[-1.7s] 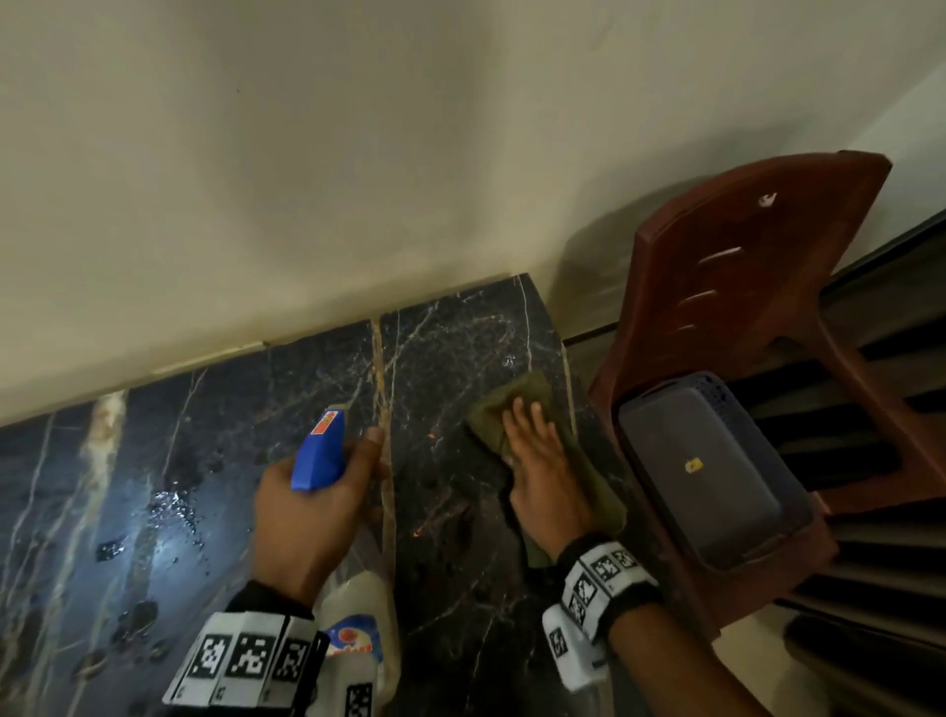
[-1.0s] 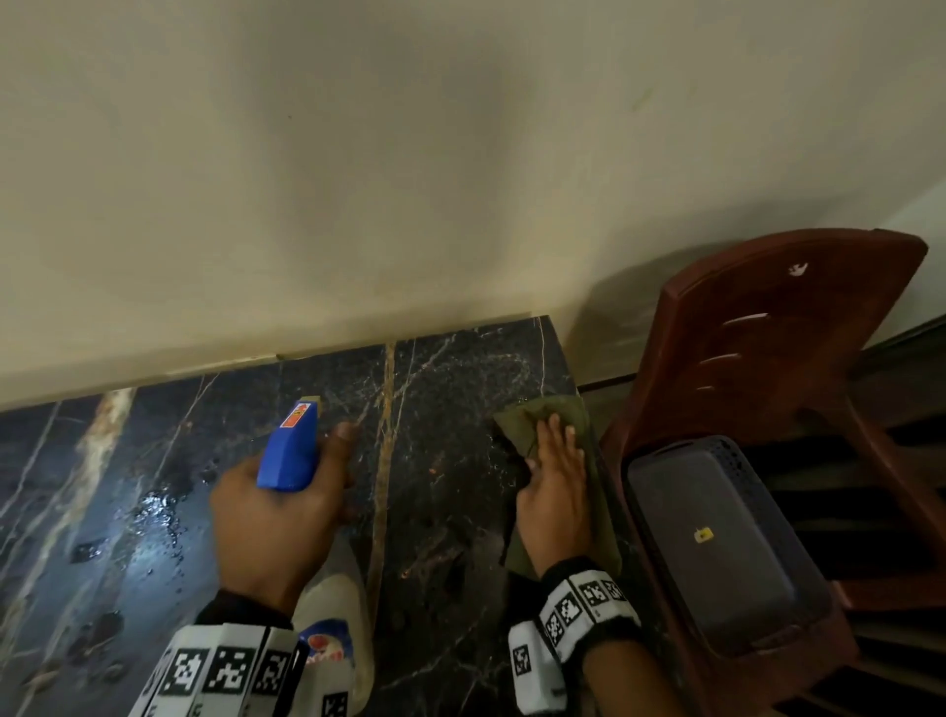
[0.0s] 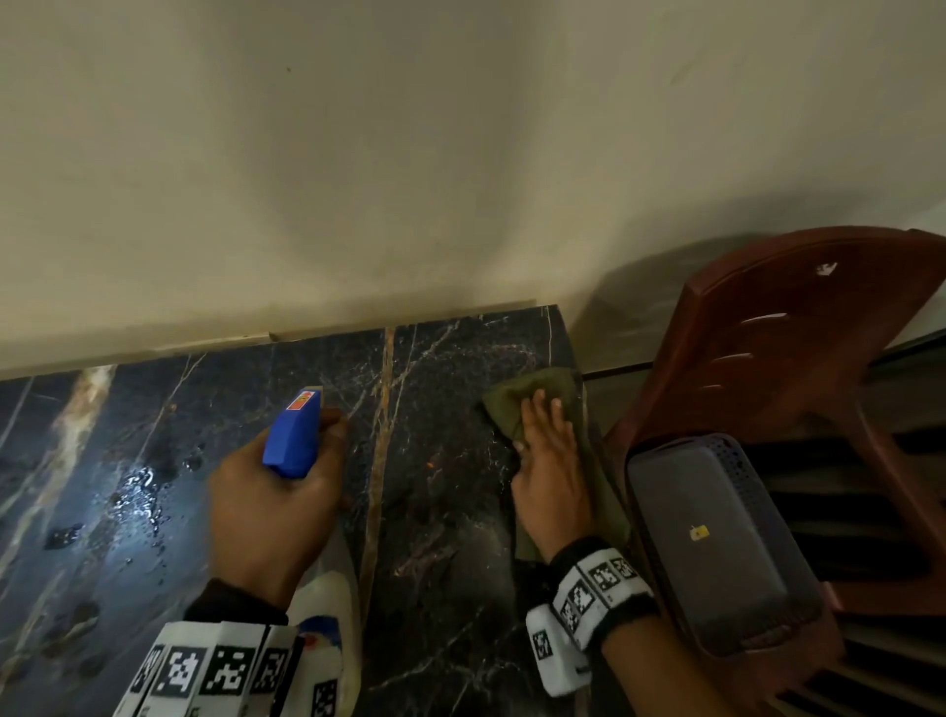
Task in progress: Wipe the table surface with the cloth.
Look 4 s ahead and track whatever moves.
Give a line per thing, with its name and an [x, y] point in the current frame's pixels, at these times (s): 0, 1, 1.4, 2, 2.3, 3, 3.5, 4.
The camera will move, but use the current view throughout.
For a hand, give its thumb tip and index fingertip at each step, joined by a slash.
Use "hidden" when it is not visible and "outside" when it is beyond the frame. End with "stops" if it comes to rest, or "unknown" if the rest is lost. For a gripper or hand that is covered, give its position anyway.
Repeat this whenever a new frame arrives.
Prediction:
olive green cloth: [550, 455] [519, 435] [542, 421] [513, 427] [568, 397] [502, 389] [507, 381] [471, 382]
clear spray bottle with blue nozzle: [318, 562] [309, 560] [305, 564] [320, 559] [333, 553] [323, 553] [309, 553] [245, 590]
left hand: [338, 428]/[343, 424] [332, 413]/[341, 399] [327, 420]/[335, 404] [337, 425]/[345, 412] [351, 426]/[361, 412] [334, 425]/[346, 407] [319, 419]/[328, 407] [253, 450]/[262, 432]
right hand: [523, 452]/[529, 395] [498, 440]/[491, 379] [524, 413]/[527, 361] [492, 428]/[491, 367] [552, 396]/[555, 342] [484, 379]/[488, 335] [488, 365]/[490, 325] [455, 363]/[461, 324]

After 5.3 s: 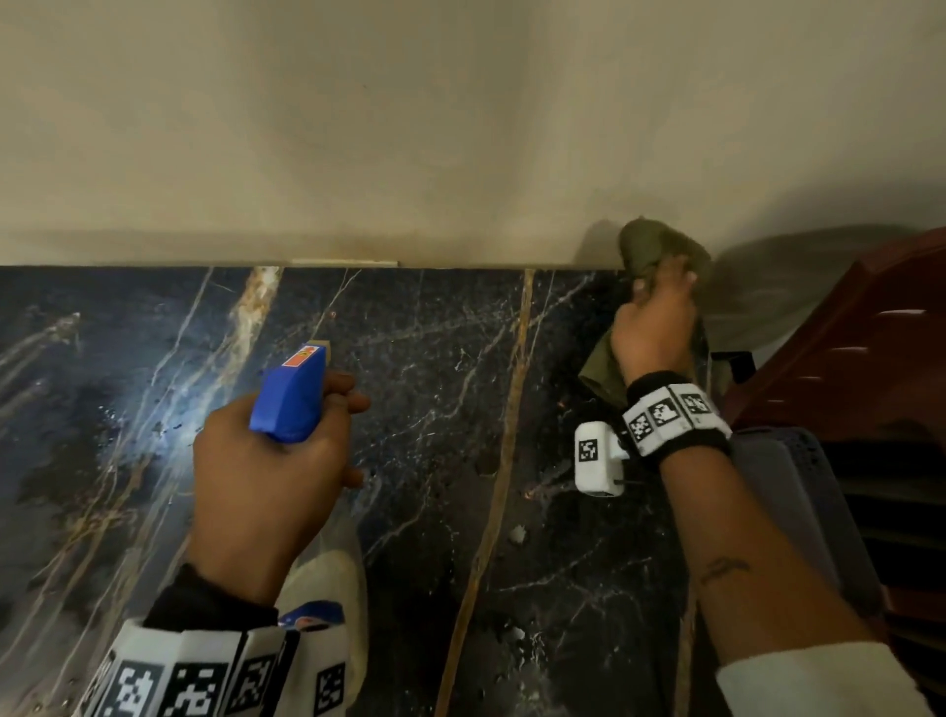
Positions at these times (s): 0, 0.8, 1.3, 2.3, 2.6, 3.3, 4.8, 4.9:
olive green cloth: [650, 308] [525, 340] [501, 348] [522, 427] [511, 434] [546, 468] [515, 463] [532, 457]
clear spray bottle with blue nozzle: [316, 535] [332, 523] [326, 514] [183, 596] [238, 602] [288, 601] [298, 611] [298, 602]
left hand: [339, 391]/[352, 380] [361, 383]/[373, 369] [353, 368]/[360, 354] [249, 421]/[253, 407] [313, 434]/[321, 426] [358, 434]/[372, 424] [376, 445]/[391, 445] [378, 439]/[392, 433]
right hand: [645, 296]/[673, 255] [509, 331]/[515, 281] [477, 346]/[477, 287] [507, 422]/[513, 360] [490, 437]/[500, 369] [522, 469]/[528, 405] [488, 474]/[495, 407] [509, 459]/[517, 393]

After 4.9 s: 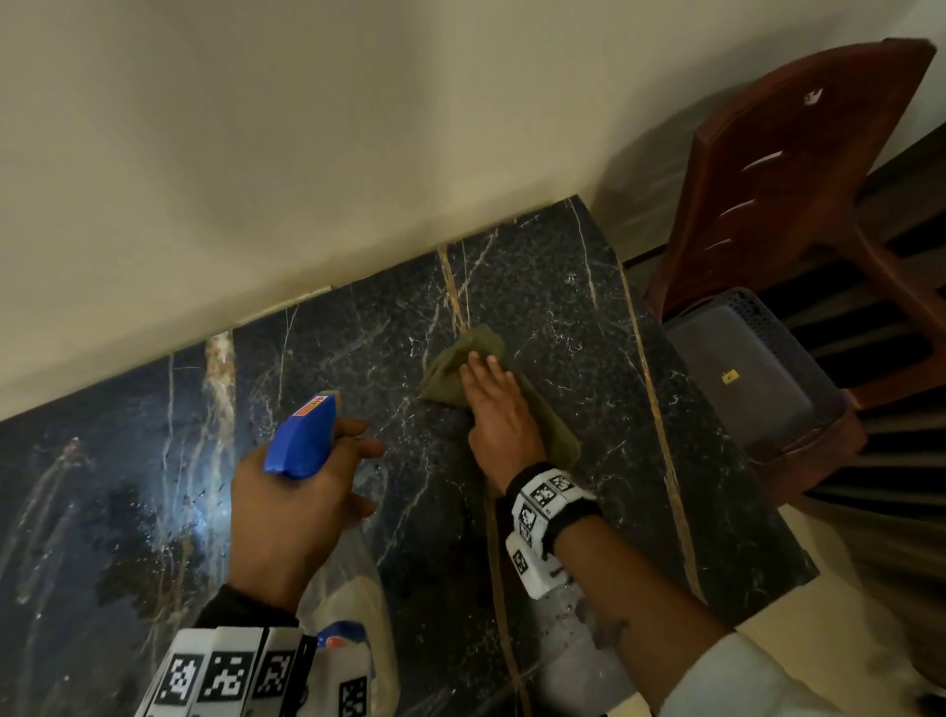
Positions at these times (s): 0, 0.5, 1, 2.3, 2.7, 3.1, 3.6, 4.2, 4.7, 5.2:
olive green cloth: [500, 402] [500, 420] [506, 462] [537, 511] [540, 533] [541, 549] [546, 575] [593, 564] [616, 569] [617, 596]
clear spray bottle with blue nozzle: [337, 562] [329, 552] [323, 592] [364, 685] [378, 678] [379, 712] outside outside outside outside
left hand: [353, 431]/[358, 422] [344, 424]/[345, 410] [344, 453]/[347, 438] [389, 531]/[404, 528] [407, 537]/[415, 531] [413, 568]/[420, 567] [392, 592]/[398, 581] [436, 584]/[442, 572] [451, 579]/[465, 573] [476, 587]/[487, 576]
right hand: [482, 411]/[467, 356] [476, 438]/[466, 378] [482, 483]/[469, 420] [516, 525]/[502, 463] [526, 555]/[506, 489] [524, 570]/[506, 504] [529, 595]/[510, 527] [567, 578]/[566, 509] [596, 587]/[593, 514] [591, 619]/[586, 541]

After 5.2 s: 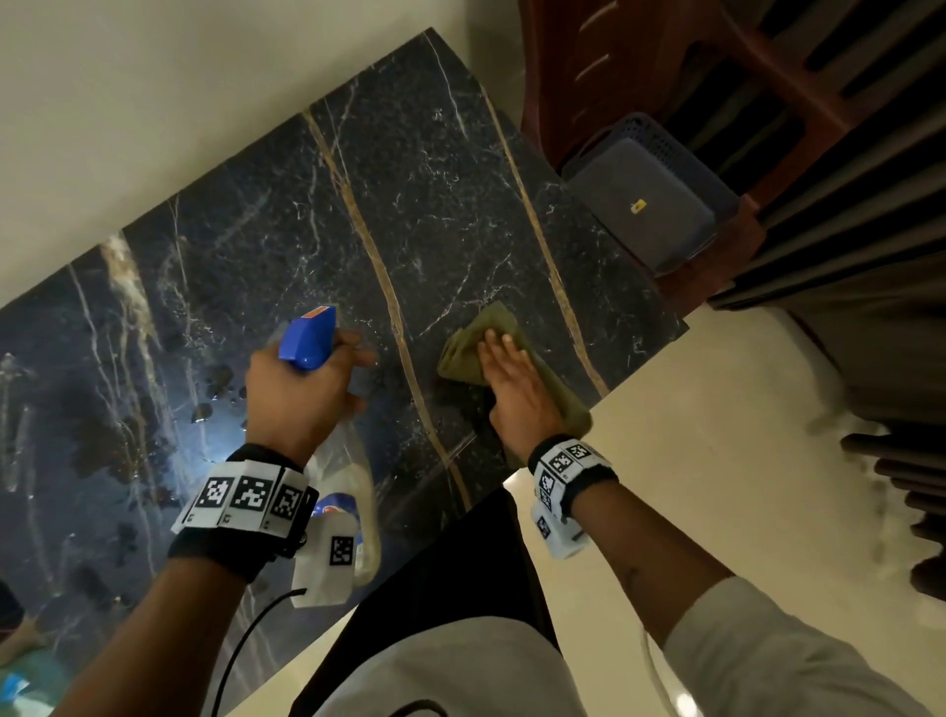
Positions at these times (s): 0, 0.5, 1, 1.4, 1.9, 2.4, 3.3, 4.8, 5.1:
olive green cloth: [513, 375] [525, 386] [537, 398] [546, 414] [556, 423] [579, 411] [551, 419] [457, 494] [478, 475]
clear spray bottle with blue nozzle: [334, 446] [348, 456] [357, 462] [366, 456] [377, 446] [380, 443] [321, 517] [218, 683] [208, 693]
left hand: [348, 348]/[356, 339] [364, 356]/[372, 349] [376, 370]/[381, 361] [387, 364]/[393, 356] [397, 350]/[408, 346] [398, 344]/[408, 341] [326, 415]/[332, 406] [219, 556]/[206, 555] [203, 571]/[203, 559]
right hand: [496, 399]/[479, 337] [508, 408]/[497, 346] [523, 424]/[511, 362] [535, 443]/[517, 381] [555, 453]/[524, 396] [576, 437]/[554, 377] [534, 436]/[527, 371] [455, 497]/[438, 443] [476, 470]/[474, 420]

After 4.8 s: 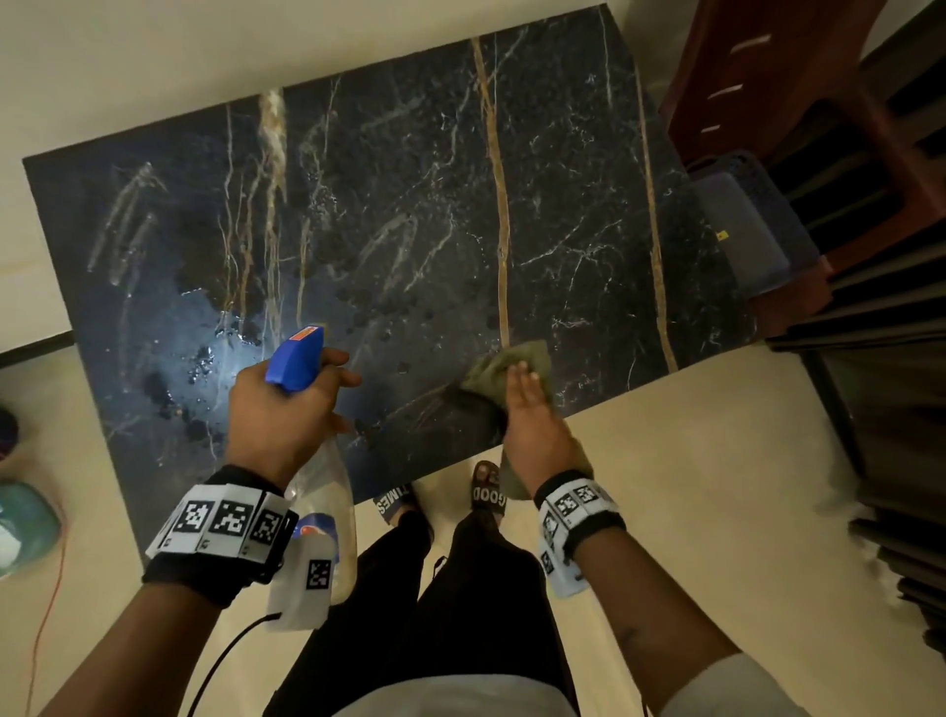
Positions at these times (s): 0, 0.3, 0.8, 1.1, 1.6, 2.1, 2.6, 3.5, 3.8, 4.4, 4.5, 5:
olive green cloth: [523, 411] [548, 399] [535, 395] [530, 393] [480, 419] [462, 431] [472, 422] [467, 404] [500, 369] [474, 360] [450, 365] [457, 345]
clear spray bottle with blue nozzle: [316, 467] [300, 477] [302, 486] [299, 498] [292, 507] [278, 501] [257, 481] [224, 436] [240, 407] [249, 361] [254, 362] [266, 331]
left hand: [339, 364]/[342, 349] [322, 372]/[329, 359] [324, 383]/[329, 371] [325, 394]/[328, 380] [315, 403]/[321, 390] [303, 396]/[306, 385] [277, 380]/[285, 370] [249, 334]/[250, 320] [264, 303]/[259, 285] [267, 263]/[269, 244] [271, 263]/[274, 247] [290, 239]/[290, 217]
right hand: [519, 414]/[519, 359] [549, 393]/[559, 348] [500, 391]/[520, 355] [525, 392]/[528, 351] [441, 426]/[452, 380] [458, 432]/[438, 384] [463, 419]/[447, 370] [457, 393]/[441, 348] [493, 352]/[491, 311] [458, 350]/[449, 307] [439, 369]/[417, 325] [445, 347]/[426, 303]

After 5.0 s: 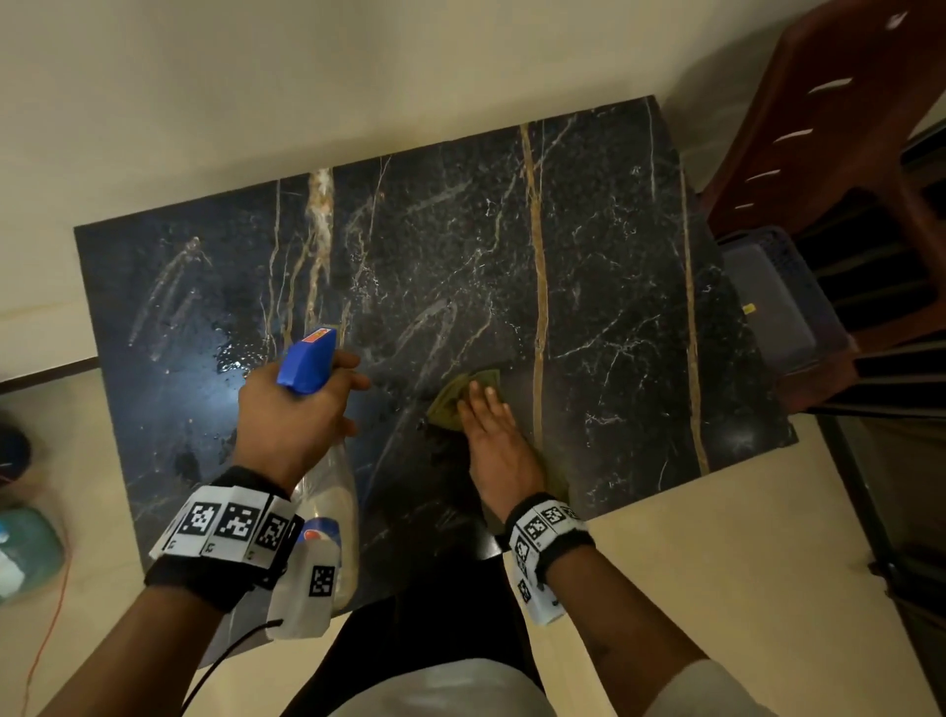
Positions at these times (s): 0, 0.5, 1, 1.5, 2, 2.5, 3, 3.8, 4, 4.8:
olive green cloth: [492, 441] [479, 426] [483, 409] [493, 386] [493, 374] [496, 350] [486, 328] [486, 299] [489, 295] [470, 277]
clear spray bottle with blue nozzle: [322, 469] [328, 435] [311, 424] [314, 411] [312, 406] [317, 405] [320, 383] [328, 371] [323, 361] [303, 333]
left hand: [349, 368]/[352, 352] [354, 340]/[359, 327] [333, 327]/[341, 317] [331, 319]/[340, 312] [330, 318]/[339, 302] [335, 314]/[344, 305] [337, 300]/[342, 286] [334, 288]/[342, 281] [332, 282]/[339, 270] [314, 252]/[311, 232]
right hand: [480, 441]/[463, 394] [463, 428]/[455, 380] [472, 406]/[457, 361] [463, 371]/[469, 344] [462, 356]/[474, 319] [470, 330]/[484, 300] [461, 305]/[474, 278] [475, 282]/[474, 249] [470, 274]/[477, 243] [454, 256]/[461, 227]

